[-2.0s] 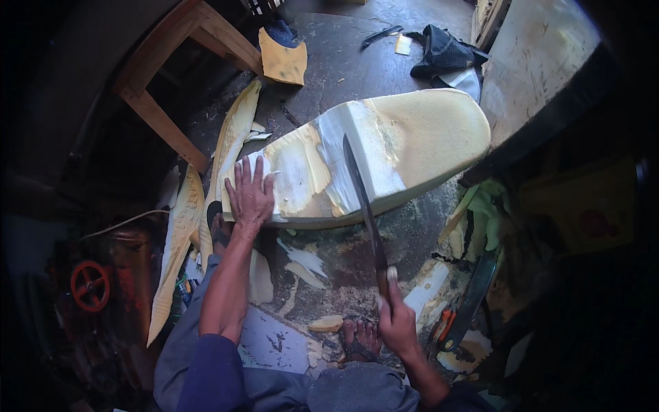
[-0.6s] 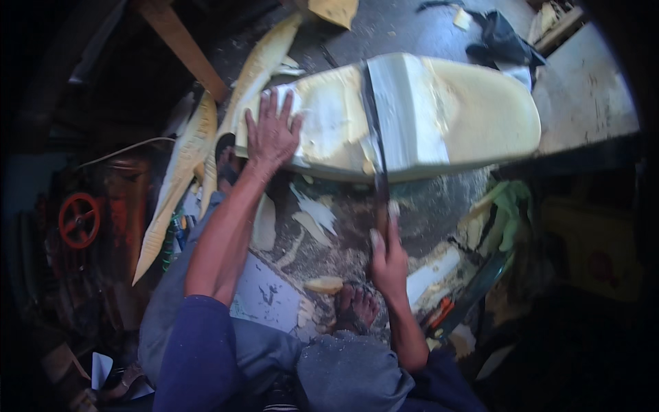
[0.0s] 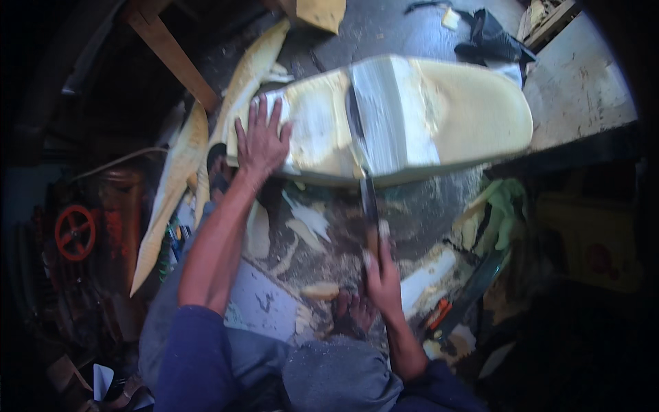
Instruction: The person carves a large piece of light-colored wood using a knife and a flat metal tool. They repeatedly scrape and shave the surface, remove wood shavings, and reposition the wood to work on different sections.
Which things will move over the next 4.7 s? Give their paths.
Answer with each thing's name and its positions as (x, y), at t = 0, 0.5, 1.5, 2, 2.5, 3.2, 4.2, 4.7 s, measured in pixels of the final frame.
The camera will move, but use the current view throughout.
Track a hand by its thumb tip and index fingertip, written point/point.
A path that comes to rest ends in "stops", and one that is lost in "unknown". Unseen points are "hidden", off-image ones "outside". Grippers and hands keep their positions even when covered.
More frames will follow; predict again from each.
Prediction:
long knife with wooden handle: (368, 187) (352, 157) (347, 187) (338, 195) (317, 170) (304, 177) (292, 158) (286, 148)
left hand: (288, 124)/(276, 99) (287, 123)/(276, 99) (287, 123)/(275, 98) (285, 123)/(276, 98) (271, 127)/(261, 104) (270, 127)/(260, 105) (245, 120)/(240, 103) (216, 121)/(227, 108)
right hand: (368, 256)/(385, 228) (359, 250)/(370, 220) (350, 250)/(364, 220) (341, 257)/(353, 229) (324, 250)/(335, 223) (306, 234)/(319, 206) (295, 226)/(310, 197) (294, 221)/(307, 190)

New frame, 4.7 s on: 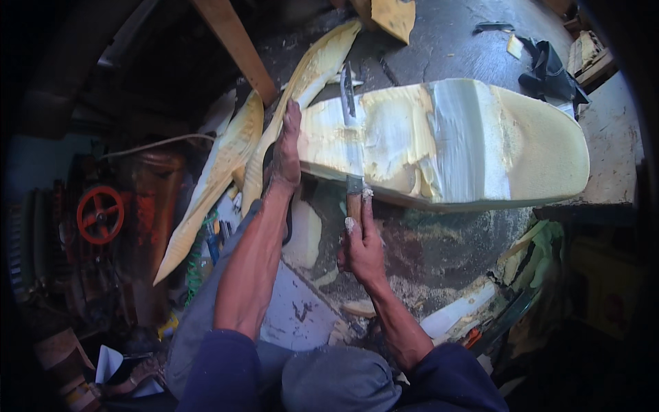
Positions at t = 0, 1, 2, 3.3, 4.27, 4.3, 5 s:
large pale seat-shaped carving block: (445, 143) (440, 144) (443, 142) (459, 141) hidden hidden (444, 136)
long knife with wooden handle: (354, 160) (337, 171) (316, 157) (554, 247) (575, 255) (593, 272) (563, 260)
left hand: (282, 118)/(290, 104) (255, 126)/(265, 114) (244, 136)/(266, 125) (408, 140)/(385, 111) unknown
right hand: (354, 238)/(369, 206) (343, 236)/(358, 207) (327, 227)/(340, 196) (465, 309)/(471, 296) (490, 296)/(507, 272) (498, 301)/(514, 277) (471, 314)/(483, 296)

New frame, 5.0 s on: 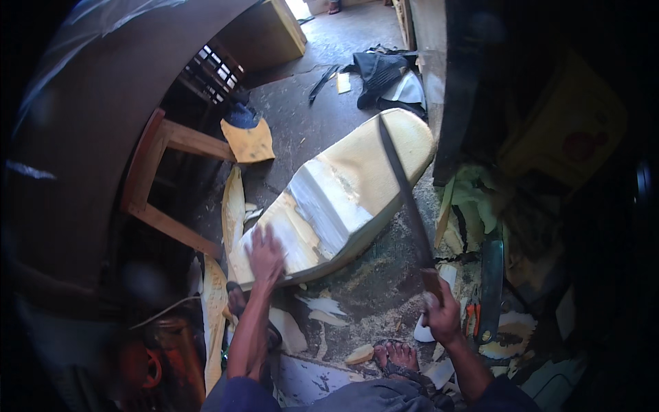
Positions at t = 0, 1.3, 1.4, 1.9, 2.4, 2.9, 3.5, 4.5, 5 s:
large pale seat-shaped carving block: (332, 202) (300, 187) (299, 186) (300, 186) (302, 194) (332, 206) (331, 204) (358, 262) (339, 296)
long knife with wooden handle: (414, 214) (463, 283) stops
flat rectangular metal scraper: (491, 288) (491, 288) (491, 288) (491, 288) (491, 288) (491, 288) hidden (491, 275) (486, 282)
left hand: (278, 240)/(267, 225) (221, 221)/(234, 222) (223, 223)/(233, 224) (221, 221)/(233, 222) (229, 219)/(238, 225) (263, 254)/(254, 243) (263, 261)/(255, 253) (264, 248)/(261, 247) (264, 305)/(265, 311)
right hand: (434, 301)/(436, 281) (338, 159)/(334, 169) (334, 158)/(332, 167) (343, 163)/(333, 170) (353, 266)/(353, 264) (359, 223)/(374, 196) (317, 301)/(308, 279) (491, 311)/(504, 295) (499, 320)/(520, 291)

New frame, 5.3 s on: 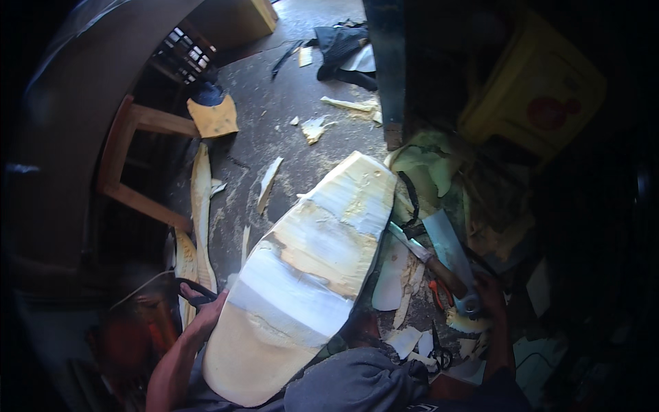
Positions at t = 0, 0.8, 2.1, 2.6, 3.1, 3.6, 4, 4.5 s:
large pale seat-shaped carving block: (303, 275) (287, 311) (275, 301) (292, 295) (295, 290) (294, 291) (293, 289) (284, 299)
flat rectangular metal scraper: (451, 257) (311, 220) (310, 224) (344, 224) (324, 278) (336, 234) (320, 275) (309, 178)
left hand: (228, 292)/(232, 301) (224, 337)/(239, 347) (219, 316)/(243, 324) (222, 317)/(242, 327) (218, 316)/(234, 325) stops
right hand: (480, 285)/(481, 272) (301, 224)/(302, 212) (316, 240)/(319, 210) (376, 272)/(364, 231) (360, 296)/(339, 285) (376, 265)/(354, 249) (365, 284)/(345, 263) (332, 224)/(333, 191)

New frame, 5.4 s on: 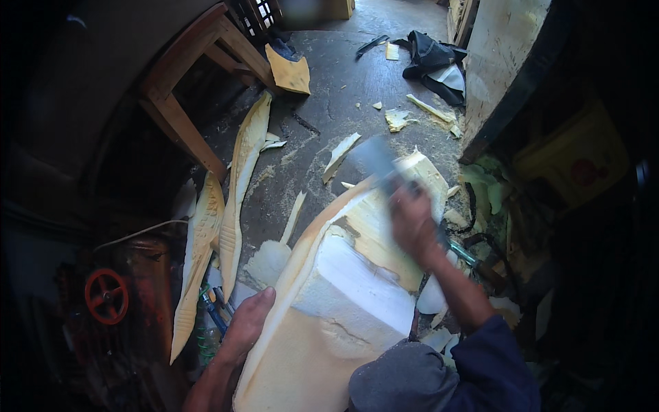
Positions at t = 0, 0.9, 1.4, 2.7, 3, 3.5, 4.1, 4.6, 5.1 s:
flat rectangular metal scraper: (389, 180) (411, 159) (353, 215) (413, 151) (406, 150) (366, 174) (372, 174) (356, 224) (383, 164)
right hand: (392, 211)/(387, 188) (390, 197)/(385, 182) (386, 196)/(378, 175) (391, 177)/(385, 175) (394, 170)/(388, 155) (371, 197)/(364, 182) (377, 199)/(370, 190) (372, 235)/(358, 209) (378, 206)/(369, 187)

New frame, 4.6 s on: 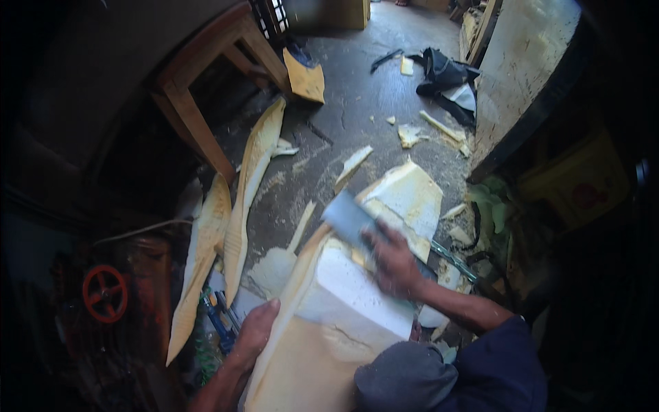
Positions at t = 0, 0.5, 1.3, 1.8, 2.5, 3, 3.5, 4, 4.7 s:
large pale seat-shaped carving block: (346, 288) (344, 288) (338, 254) (340, 238) (339, 235) (337, 239) (333, 235) stops
flat rectangular metal scraper: (367, 237) (396, 180) (348, 234) (423, 176) (393, 270) (370, 220) (402, 272) (382, 211) (378, 210)
left hand: (274, 301)/(290, 309) (275, 304)/(290, 312) (269, 256)/(264, 251) (300, 239)/(278, 223) (303, 235)/(285, 216) (308, 235)/(291, 215) (308, 236)/(290, 217) (306, 235)/(287, 215) (303, 232)/(284, 213)
right hand: (381, 248)/(370, 223) (389, 220)/(382, 202) (366, 275)/(369, 246) (442, 226)/(437, 192) (401, 301)/(389, 279) (406, 286)/(392, 265) (411, 290)/(397, 270) (416, 276)/(401, 257) (417, 271)/(398, 253)

